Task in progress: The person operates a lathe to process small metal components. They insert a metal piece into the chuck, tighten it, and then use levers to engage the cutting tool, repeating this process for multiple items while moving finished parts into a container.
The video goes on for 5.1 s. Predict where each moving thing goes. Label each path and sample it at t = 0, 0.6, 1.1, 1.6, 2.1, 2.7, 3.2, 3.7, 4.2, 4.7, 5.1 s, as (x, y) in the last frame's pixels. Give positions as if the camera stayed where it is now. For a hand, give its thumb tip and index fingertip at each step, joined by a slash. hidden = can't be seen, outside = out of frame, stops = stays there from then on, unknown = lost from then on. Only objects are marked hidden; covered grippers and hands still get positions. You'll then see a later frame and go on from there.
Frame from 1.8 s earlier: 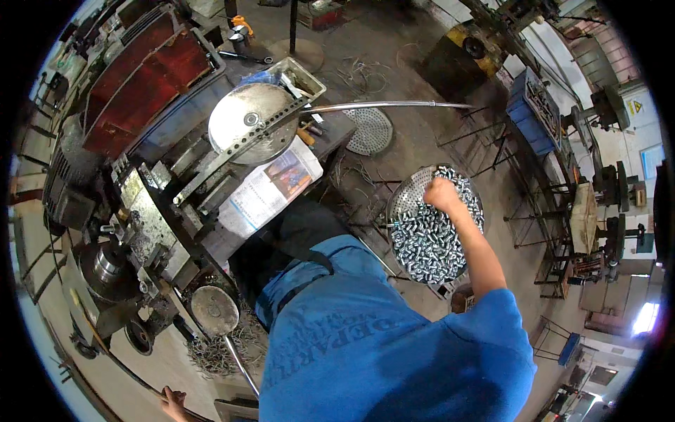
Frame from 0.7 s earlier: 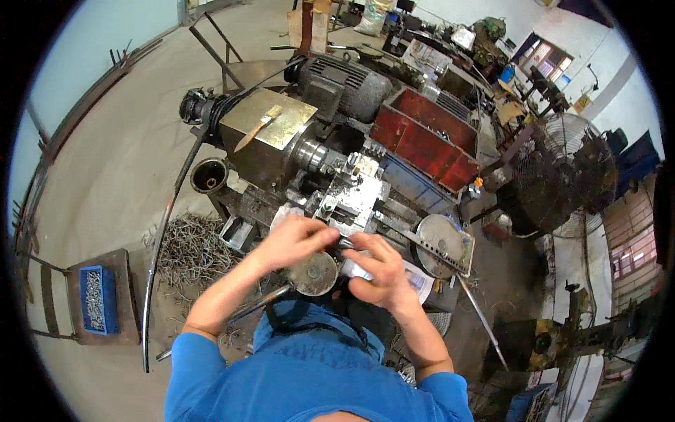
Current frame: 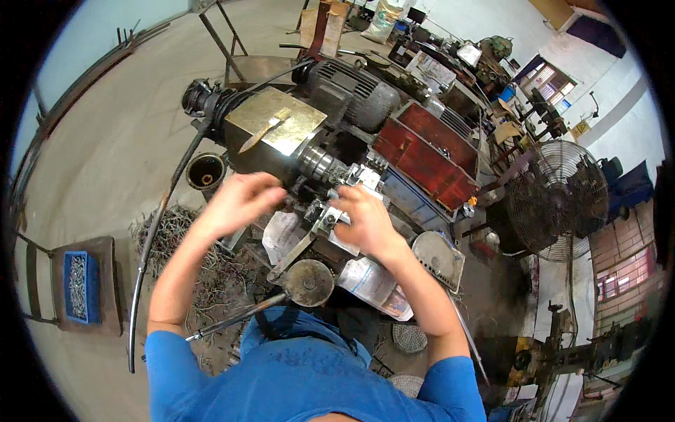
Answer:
long dark chuck clamping lever: (156, 224) (159, 211) (176, 132) (176, 150) (179, 188) (179, 188) (179, 188) (179, 188) (179, 188) (137, 199) (171, 202)
steel feed lever on round disc: (470, 340) (470, 340) (470, 340) (470, 340) (464, 340) (416, 342) (423, 338) (467, 337) (473, 339) stops
lathe tool carriage: (356, 200) (356, 200) (356, 200) (356, 200) (349, 212) (335, 203) (331, 203) (340, 207) (351, 209) stops
small metal component: (333, 194) (336, 172) hidden hidden hidden (317, 173) (317, 173) (317, 173) (317, 173) (322, 168) (374, 150)
left hand: (283, 194)/(278, 194) (160, 242)/(148, 239) (113, 196)/(109, 194) (233, 215)/(231, 209) (205, 237)/(200, 229) (182, 270)/(180, 265) (192, 259)/(192, 255) (223, 231)/(209, 232) (221, 242)/(211, 235) (126, 201)/(124, 215) (166, 233)/(150, 233)
right hand: (342, 226)/(334, 206) (330, 197)/(333, 187) (316, 192)/(319, 181) (423, 298)/(430, 288) (456, 353)/(469, 343) (397, 376)/(404, 376) (411, 375)/(419, 374) (446, 334)/(458, 322) (430, 272)/(436, 256) (321, 192)/(324, 183) (323, 188)/(326, 184)

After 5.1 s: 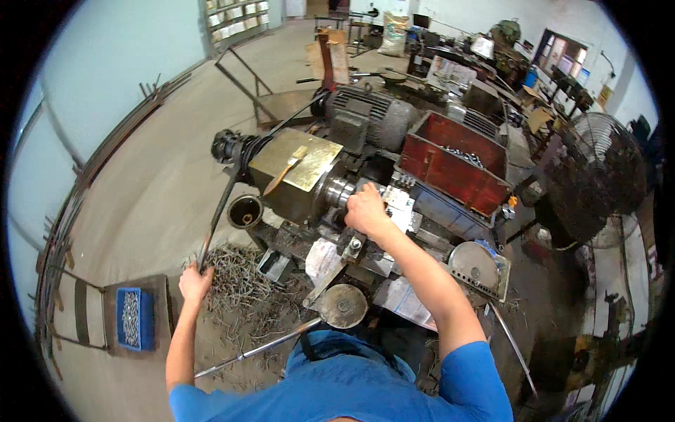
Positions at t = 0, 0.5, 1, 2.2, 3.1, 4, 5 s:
long dark chuck clamping lever: (208, 243) (218, 223) (229, 196) (224, 204) (226, 263) (197, 255) (181, 218)
small metal component: (400, 169) (461, 136) hidden hidden hidden hidden hidden
small metal component: hidden hidden hidden (453, 402) (417, 285) (368, 198) (377, 199)
left hand: (213, 269)/(198, 269) (218, 245)/(214, 251) (200, 227)/(202, 227) (198, 245)/(194, 235) (427, 288)/(412, 286) (204, 265)/(196, 256) (185, 232)/(181, 228)
right hand: (354, 215)/(357, 211) (457, 169)/(458, 147) (489, 378)/(493, 370) (443, 407)/(450, 402) (422, 317)/(421, 294) (370, 215)/(366, 208) (380, 226)/(373, 211)

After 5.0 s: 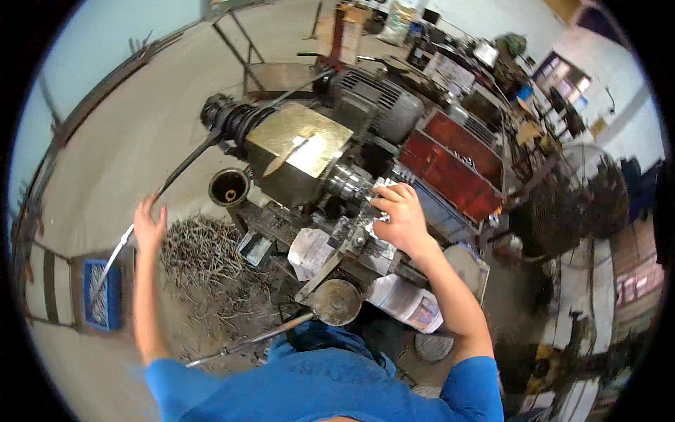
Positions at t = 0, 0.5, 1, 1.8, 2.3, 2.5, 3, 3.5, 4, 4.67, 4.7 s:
long dark chuck clamping lever: (156, 195) (169, 211) (169, 211) (169, 211) (169, 211) (169, 211) (163, 218) (184, 221) (197, 201) (204, 166) (204, 165)
steel feed lever on round disc: hidden (488, 349) (443, 353) (477, 353) (494, 349) stops
lathe tool carriage: (371, 234) (369, 222) (351, 218) (355, 222) (378, 228) stops
small metal component: (374, 192) (353, 192) (353, 192) (353, 192) (353, 192) (353, 192) (351, 185) (353, 189) hidden hidden hidden
left hand: (158, 209)/(153, 204) (231, 244)/(228, 239) (217, 268)/(214, 265) (244, 248)/(232, 242) (243, 255)/(234, 247) (224, 232)/(219, 224) (154, 218)/(153, 236) (184, 245)/(174, 247) (188, 225)/(184, 229) (173, 215)/(168, 219) (173, 215)/(169, 219)
right hand: (380, 223)/(375, 206) (478, 333)/(486, 319) (432, 382)/(442, 377) (473, 360)/(485, 352) (464, 292)/(471, 275) (402, 235)/(403, 213) (352, 209)/(354, 201) (362, 207)/(367, 201) (478, 254)/(482, 233) (410, 413)/(412, 410) (409, 413)/(411, 410)

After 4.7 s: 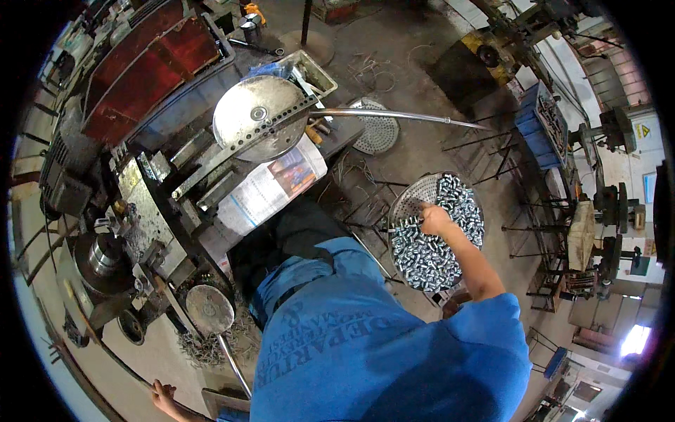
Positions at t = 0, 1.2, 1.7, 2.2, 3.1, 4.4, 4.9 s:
long dark chuck clamping lever: (111, 353) (161, 406) (161, 406) (161, 394) (151, 400) (143, 395) (143, 395)
steel feed lever on round disc: (399, 114) (399, 114) (399, 114) hidden hidden (401, 136) (360, 184)
lathe tool carriage: (151, 216) (151, 216) (151, 216) (151, 216) (151, 216) (179, 193) (160, 214)
small metal component: hidden (214, 244) (178, 248) (131, 196) (137, 194) (131, 219) (131, 219)
left hand: (153, 379)/(158, 381) (176, 288)/(198, 281) (151, 313)/(153, 304) (180, 393)/(179, 398) (171, 412)/(170, 412) (202, 350)/(202, 350) (204, 340)/(202, 337)
right hand: (425, 225)/(424, 219) (229, 295)/(191, 295) (182, 285)/(160, 288) (133, 232)/(128, 224) (130, 235)/(126, 230) (414, 150)/(418, 138) (383, 231)/(385, 208)

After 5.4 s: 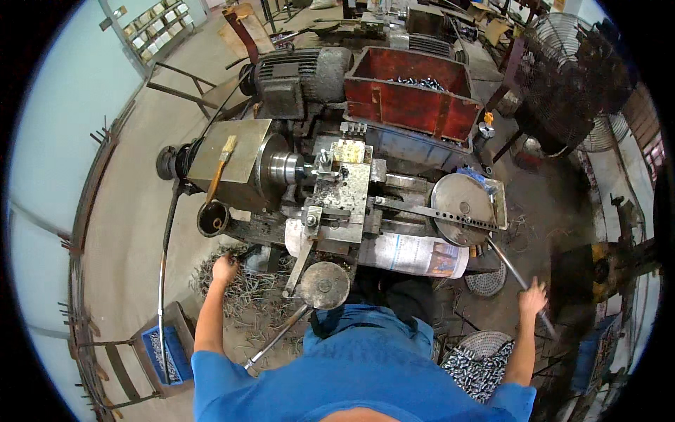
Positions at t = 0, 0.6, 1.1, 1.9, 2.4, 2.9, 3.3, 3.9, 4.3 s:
long dark chuck clamping lever: (162, 264) (162, 264) (163, 260) (184, 248) (178, 245) (174, 199) (178, 222) (180, 286) (180, 286)
small metal component: (306, 169) (306, 169) (295, 169) (361, 109) hidden hidden hidden hidden hidden
small metal component: hidden hidden hidden hidden hidden hidden (476, 350) (367, 241) (366, 230)
left hand: (238, 262)/(233, 259) (257, 266)/(248, 263) (159, 261)/(158, 267) (196, 271)/(193, 273) (184, 266)/(183, 267) (176, 257)/(176, 260) (182, 275)/(175, 267) (354, 257)/(347, 257) (336, 254)/(327, 256)
right hand: (523, 297)/(535, 281) (481, 236)/(487, 212) (308, 191)/(308, 183) (359, 131)/(361, 119) (504, 249)/(507, 231) (467, 359)/(469, 359) (469, 356)/(474, 351) (365, 291)/(353, 267) (353, 279)/(335, 259)

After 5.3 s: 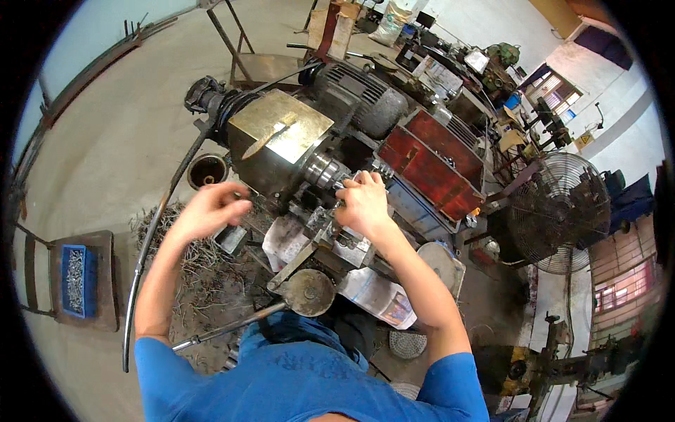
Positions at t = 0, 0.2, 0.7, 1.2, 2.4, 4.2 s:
long dark chuck clamping lever: (153, 227) (163, 206) (155, 214) (131, 182) (137, 185) (140, 185)
steel feed lever on round disc: hidden hidden hidden hidden (415, 348) (476, 347)
lathe tool carriage: (351, 230) (351, 230) (351, 230) (351, 230) (326, 212) (350, 225)
small metal component: (344, 184) (341, 177) (341, 181) (344, 181) (308, 178) (309, 175)
left hand: (247, 207)/(246, 198) (167, 213)/(161, 201) (150, 236)/(142, 232) (123, 193)/(123, 188) (204, 239)/(204, 228) (149, 178)/(142, 176)
right hand: (345, 213)/(345, 201) (339, 200)/(342, 193) (337, 202)/(337, 192) (345, 204)/(344, 188) (403, 381)/(410, 380) (331, 200)/(332, 193)

